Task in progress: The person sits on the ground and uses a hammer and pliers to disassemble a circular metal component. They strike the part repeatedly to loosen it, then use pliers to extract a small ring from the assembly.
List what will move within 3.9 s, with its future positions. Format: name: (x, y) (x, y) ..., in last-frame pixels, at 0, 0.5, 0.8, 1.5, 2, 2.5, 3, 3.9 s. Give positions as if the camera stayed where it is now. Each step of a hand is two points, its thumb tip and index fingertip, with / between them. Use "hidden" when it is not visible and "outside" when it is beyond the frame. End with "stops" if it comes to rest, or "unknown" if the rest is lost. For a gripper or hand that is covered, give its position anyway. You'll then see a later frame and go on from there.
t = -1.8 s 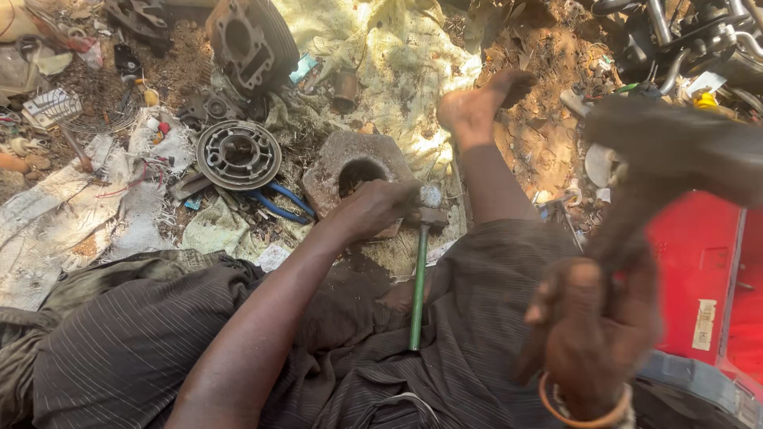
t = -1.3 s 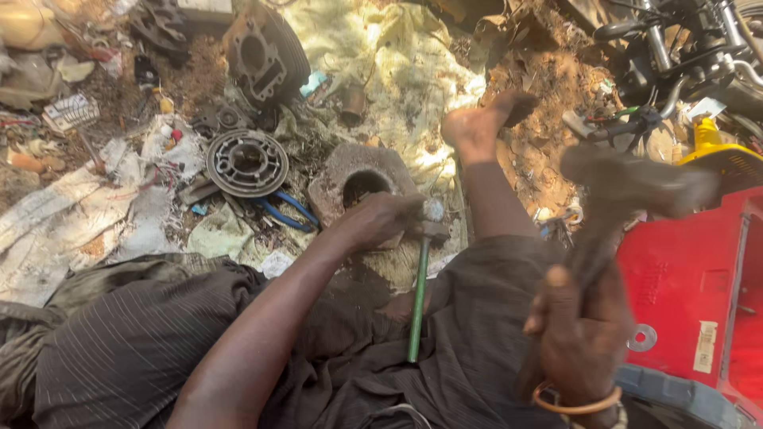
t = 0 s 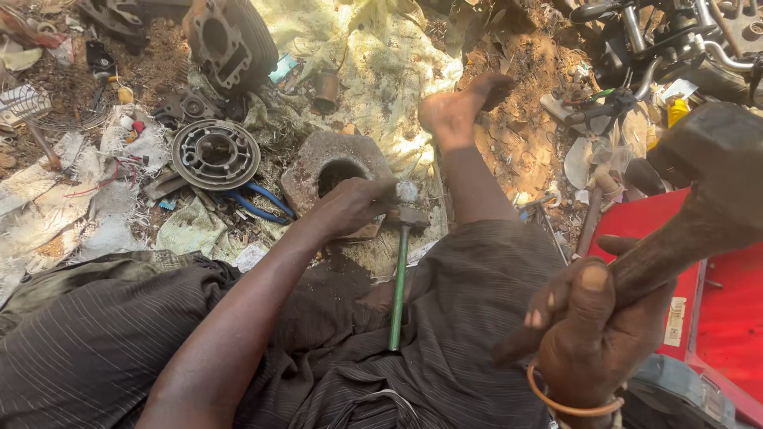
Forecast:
steel hammer with metal handle: (674, 244) (710, 320) (500, 250) (706, 319) (710, 309) (714, 314) (720, 300) (611, 223)
steel punch rod: (401, 193) (406, 201) (395, 209) (398, 198) (405, 198) (404, 202) (406, 193) (397, 193)
left hand: (398, 199)/(388, 201) (399, 207)/(390, 212) (397, 205)/(404, 180) (391, 206)/(381, 210) (398, 202)/(387, 209) (399, 207)/(390, 206) (402, 201)/(396, 201) (397, 208)/(391, 206)
right hand: (584, 270)/(591, 256) (629, 288)/(618, 278) (473, 282)/(473, 280) (636, 298)/(608, 286) (600, 265)/(590, 252) (611, 282)/(602, 282) (606, 258)/(594, 264) (544, 276)/(542, 278)

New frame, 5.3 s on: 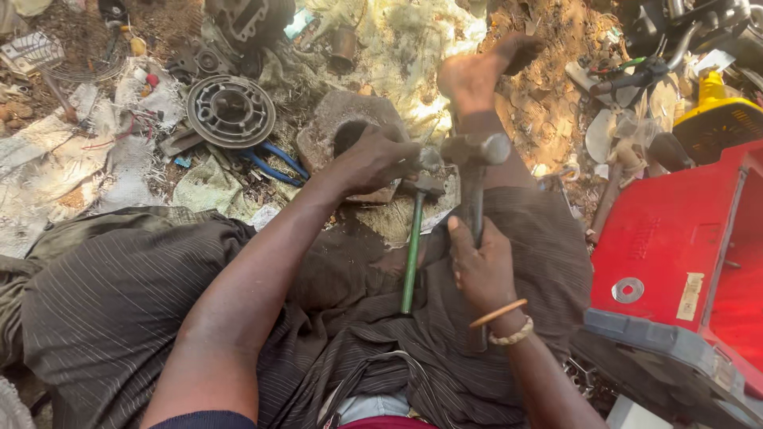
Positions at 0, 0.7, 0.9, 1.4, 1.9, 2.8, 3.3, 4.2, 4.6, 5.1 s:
steel hammer with metal handle: (475, 214) (693, 248) (478, 223) (501, 210) (458, 250) (391, 299) stops
steel punch rod: (422, 161) (420, 164) (422, 165) (414, 165) (408, 160) (231, 208) stops
small silvery metal piece with ring: hidden hidden hidden hidden hidden (331, 266) (331, 266) (334, 244) hidden hidden
small gray metal fragment: hidden hidden hidden hidden hidden (405, 180) (382, 180) (185, 42) (258, 90) (332, 150)
left hand: (421, 169)/(411, 173) (415, 175)/(406, 177) (422, 178)/(415, 181) (415, 173)/(413, 166) (412, 176)/(409, 169) (346, 159)/(333, 159) (386, 174)/(380, 189) (188, 63)/(207, 60) (255, 105)/(258, 90) (332, 167)/(341, 144)
right hand: (461, 222)/(463, 242) (637, 254)/(593, 260) (454, 241)/(458, 263) (484, 220)/(482, 241) (445, 262)/(436, 281) (404, 191)/(409, 182) (381, 201)/(387, 170) (341, 247)/(341, 237) (336, 259)/(332, 257) (365, 177)/(339, 182)

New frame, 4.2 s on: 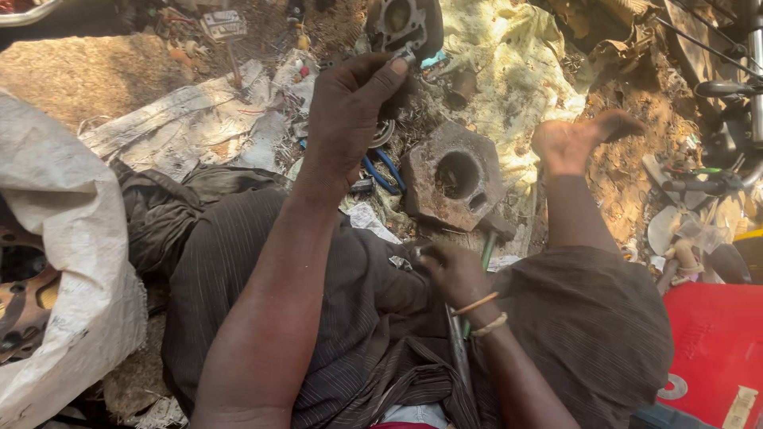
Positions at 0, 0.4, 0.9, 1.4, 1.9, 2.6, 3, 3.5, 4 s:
small silvery metal piece with ring: (415, 254) hidden hidden hidden hidden (534, 254) (520, 246) (487, 237) (504, 222)
small gray metal fragment: (405, 54) (429, 104) (465, 171) (370, 90) hidden hidden hidden hidden hidden
left hand: (403, 70)/(410, 71) (424, 116)/(426, 104) (463, 186)/(470, 168) (395, 55)/(355, 2) (273, 7)/outside (566, 253)/(570, 199) (482, 138)/(485, 90) (356, 188)/(354, 178) (367, 182)/(365, 172)
right hand: (423, 258)/(425, 250) (406, 269)/(402, 265) (484, 203)/(453, 200) (413, 251)/(418, 246) (372, 149)/(374, 130) (538, 270)/(543, 238) (518, 272)/(524, 239) (473, 243)/(490, 219) (512, 232)/(512, 215)

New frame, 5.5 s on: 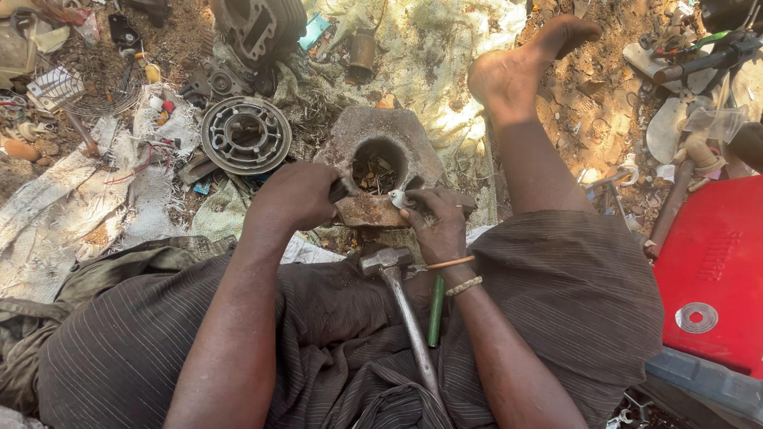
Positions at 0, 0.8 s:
small silvery metal piece with ring: (399, 199) (375, 201)
left hand: (319, 210)/(324, 202) (364, 209)/(363, 190)
right hand: (402, 216)/(407, 198) (393, 306)/(407, 287)

